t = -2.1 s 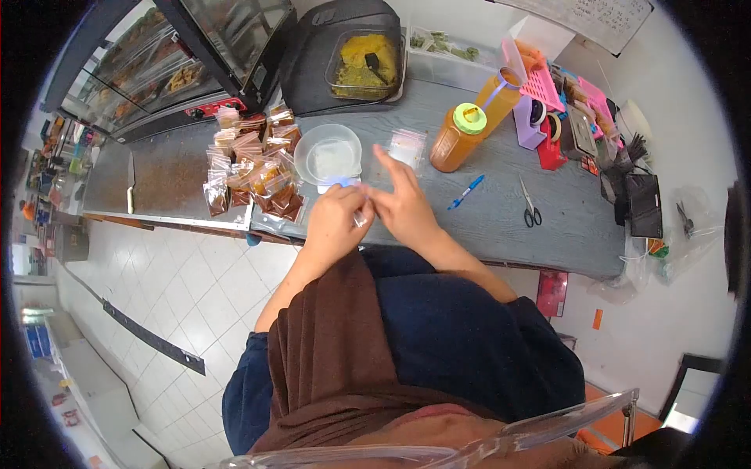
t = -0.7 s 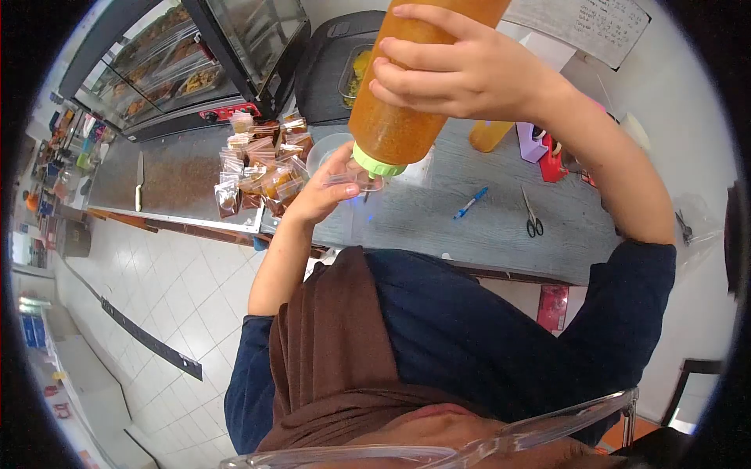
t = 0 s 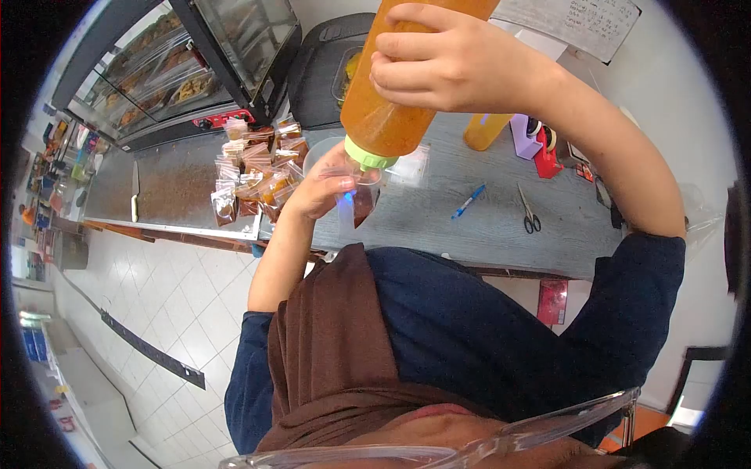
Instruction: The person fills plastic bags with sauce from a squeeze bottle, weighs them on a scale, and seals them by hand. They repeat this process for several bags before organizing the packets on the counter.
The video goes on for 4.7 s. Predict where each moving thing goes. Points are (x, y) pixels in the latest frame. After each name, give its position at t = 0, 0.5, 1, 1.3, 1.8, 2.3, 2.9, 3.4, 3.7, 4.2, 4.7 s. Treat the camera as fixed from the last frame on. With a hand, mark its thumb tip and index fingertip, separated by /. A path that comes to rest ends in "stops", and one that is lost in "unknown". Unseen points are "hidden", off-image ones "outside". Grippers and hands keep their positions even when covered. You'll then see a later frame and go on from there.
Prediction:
large orange sauce squeeze bottle: (405, 76) (428, 79) (440, 131) (461, 148) (437, 146) (388, 138) (449, 146) (451, 156) stops
green nozzle cap: (370, 154) (386, 146) (431, 111) (471, 130) (431, 129) (357, 128) (457, 121) (464, 134) stops
small clear zip bag: (357, 197) (361, 191) (349, 156) (357, 152) stops
small clear zip bag: hidden hidden (397, 180) (397, 180) (401, 217) (379, 211) (355, 207) (406, 224) (409, 204) (408, 208) (401, 223)
left hand: (351, 180)/(372, 139) (361, 173)/(377, 134) (366, 166)/(360, 136) (363, 162)/(362, 129) (415, 209)/(428, 181) (380, 205)/(377, 188) (365, 197)/(355, 180) (409, 215)/(422, 200) (411, 201)/(401, 186) (401, 212)/(395, 211) (409, 226)/(401, 227)
right hand: (410, 84)/(395, 77) (435, 82)/(396, 74) (428, 151)/(456, 119) (446, 152)/(483, 137) (415, 213)/(412, 199) (398, 177)/(402, 126) (431, 160)/(468, 142) (414, 212)/(416, 199) (420, 210)/(425, 206) (423, 208)/(428, 206) (412, 228)/(406, 212)

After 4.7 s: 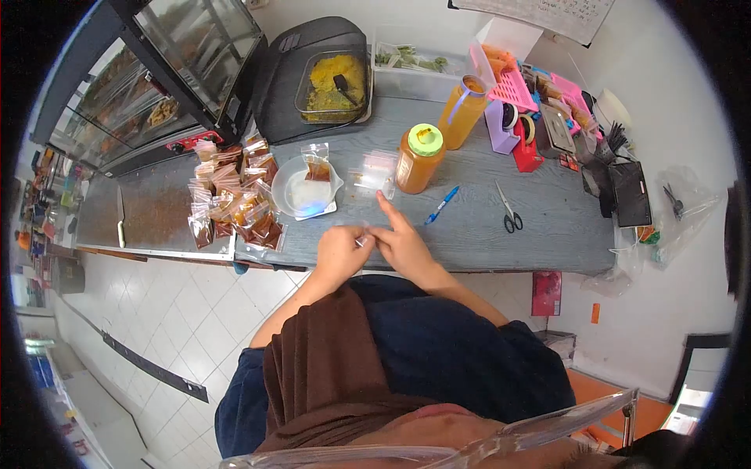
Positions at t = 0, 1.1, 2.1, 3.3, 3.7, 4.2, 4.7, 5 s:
large orange sauce squeeze bottle: (418, 161) (441, 168) (396, 210) (416, 202) (434, 183) (444, 158) (439, 155) (436, 157)
green nozzle cap: (425, 138) (461, 168) (395, 190) (433, 189) (451, 169) (486, 115) (480, 77) (474, 82)
small clear zip bag: (365, 238) (344, 247) (381, 233) (400, 220) (418, 202) hidden hidden hidden
left hand: (370, 242)/(364, 242) (365, 258)/(336, 221) (412, 243)/(378, 194) (420, 229)/(407, 179) (432, 212)/(423, 155) (441, 154)/(475, 138) (435, 158)/(463, 137) (432, 166)/(456, 133)
right hand: (375, 243)/(366, 228) (429, 182)/(454, 153) (401, 240)/(401, 184) (433, 209)/(442, 183) (454, 190)/(450, 160) (513, 126)/(489, 111) (493, 85)/(471, 63) (486, 90)/(464, 70)

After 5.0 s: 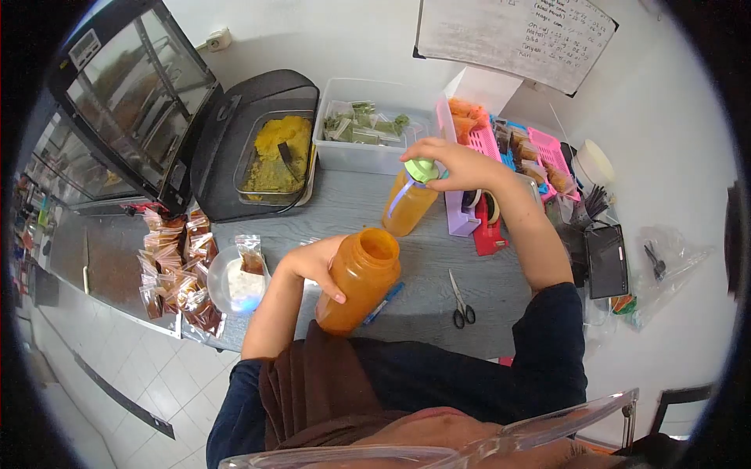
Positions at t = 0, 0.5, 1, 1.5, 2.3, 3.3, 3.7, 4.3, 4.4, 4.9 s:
large orange sauce squeeze bottle: (359, 280) (341, 286) (337, 335) (343, 293) (376, 260) stops
small clear zip bag: hidden hidden hidden (255, 367) (286, 348) (334, 349) (336, 380) (331, 379) (333, 371) (341, 386)
spare empty clear zip bag: hidden hidden hidden (337, 345) (331, 322) hidden hidden (333, 297) stops
left hand: (344, 307)/(384, 253) (334, 326)/(354, 257) (344, 375)/(326, 325) (288, 374)/(245, 333) (293, 338)/(273, 316) (328, 361)/(319, 334) (333, 389)/(311, 375) (324, 385)/(317, 380) (319, 382)/(311, 380) (344, 396)/(337, 381)
right hand: (432, 186)/(406, 160) (411, 185)/(410, 129) (336, 362)/(337, 316) (332, 336)/(357, 281) (328, 331)/(334, 310) (351, 356)/(352, 353) (343, 374)/(345, 371) (335, 377)/(338, 377) (343, 370)/(346, 368) (339, 385)/(332, 374)

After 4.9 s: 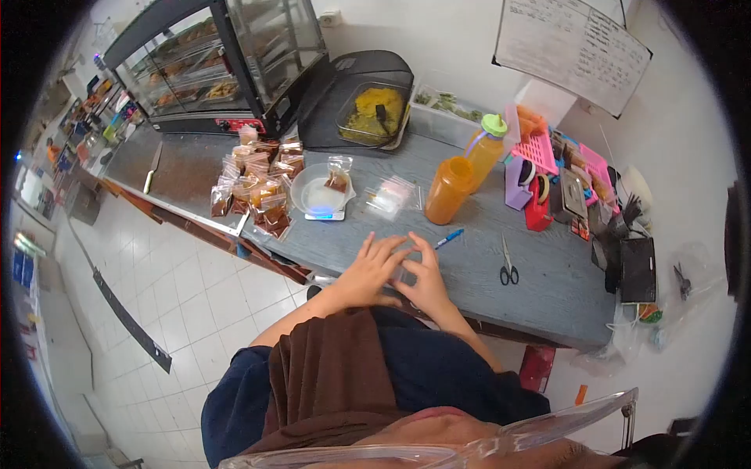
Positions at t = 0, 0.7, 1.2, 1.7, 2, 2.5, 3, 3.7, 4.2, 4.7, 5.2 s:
large orange sauce squeeze bottle: (449, 190) (471, 196) (460, 182) (492, 129) (488, 114) (473, 101) (438, 94) (427, 109) (430, 124) (421, 123) (417, 123)
small clear zip bag: (402, 272) (349, 267) (389, 232) (414, 230) (412, 230) (408, 242) (401, 251) (397, 258) (407, 274) (404, 276) (398, 269)
left hand: (401, 283)/(405, 255) (368, 283)/(355, 247) (406, 254)/(395, 200) (434, 245)/(423, 177) (430, 245)/(430, 181) (425, 252)/(430, 227) (417, 253)/(424, 236) (402, 251)/(451, 171) (402, 261)/(454, 221) (393, 265)/(446, 227) (396, 272)/(452, 179)
right hand: (397, 278)/(396, 262) (469, 189)/(491, 173) (455, 200)/(467, 155) (480, 153)/(440, 147) (477, 142)/(424, 141) (460, 136)/(392, 149) (448, 112)/(366, 129) (397, 70)/(341, 114) (410, 82)/(346, 128) (394, 91)/(340, 123) (389, 85)/(341, 122)

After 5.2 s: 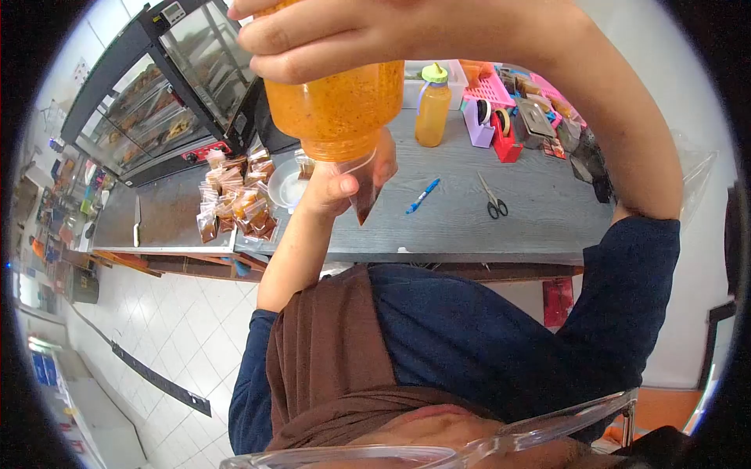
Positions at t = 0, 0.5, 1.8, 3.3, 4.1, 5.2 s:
large orange sauce squeeze bottle: (333, 64) (324, 68) (348, 55) (358, 56) (360, 55) (360, 50)
small clear zip bag: (361, 190) (356, 190) (375, 168) (378, 168) (378, 168) (378, 160)
left hand: (353, 181)/(387, 107) (350, 185)/(380, 103) (402, 156)/(382, 116) (410, 153)/(390, 121) (409, 154)/(384, 115) (409, 146)/(385, 103)
right hand: (297, 39)/(267, 66) (284, 40)/(254, 70) (318, 33)/(288, 51) (333, 42)/(307, 53) (338, 34)/(307, 50) (338, 35)/(308, 46)

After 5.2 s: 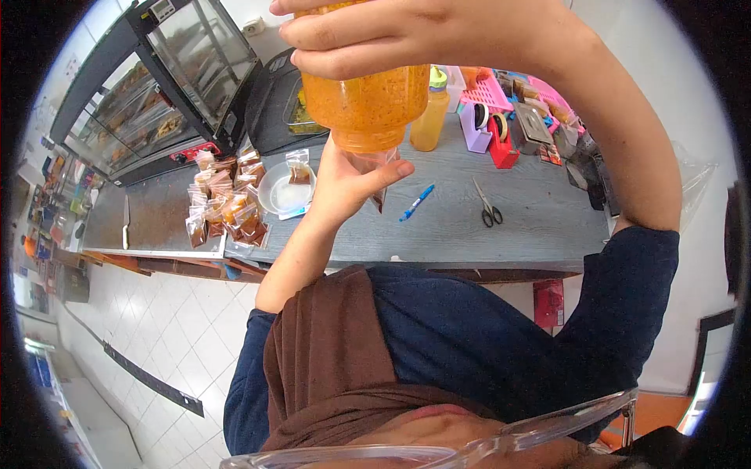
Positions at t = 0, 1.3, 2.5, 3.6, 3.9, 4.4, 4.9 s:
large orange sauce squeeze bottle: (364, 64) (300, 13) (315, 47) (370, 26) (394, 5) (393, 15) (378, 21)
small clear zip bag: (377, 182) (354, 189) (349, 194) (384, 183) (352, 155) (350, 159) (341, 168)
left hand: (412, 168)/(385, 118) (392, 175)/(353, 100) (384, 176)/(349, 124) (406, 163)/(386, 136) (379, 161)/(363, 136) (378, 157)/(358, 133) (371, 164)/(347, 138)
right hand: (339, 44)/(303, 59) (326, 55)/(276, 70) (295, 52)/(252, 75) (360, 35)/(312, 59) (369, 29)/(334, 54) (370, 34)/(335, 59) (366, 32)/(310, 74)

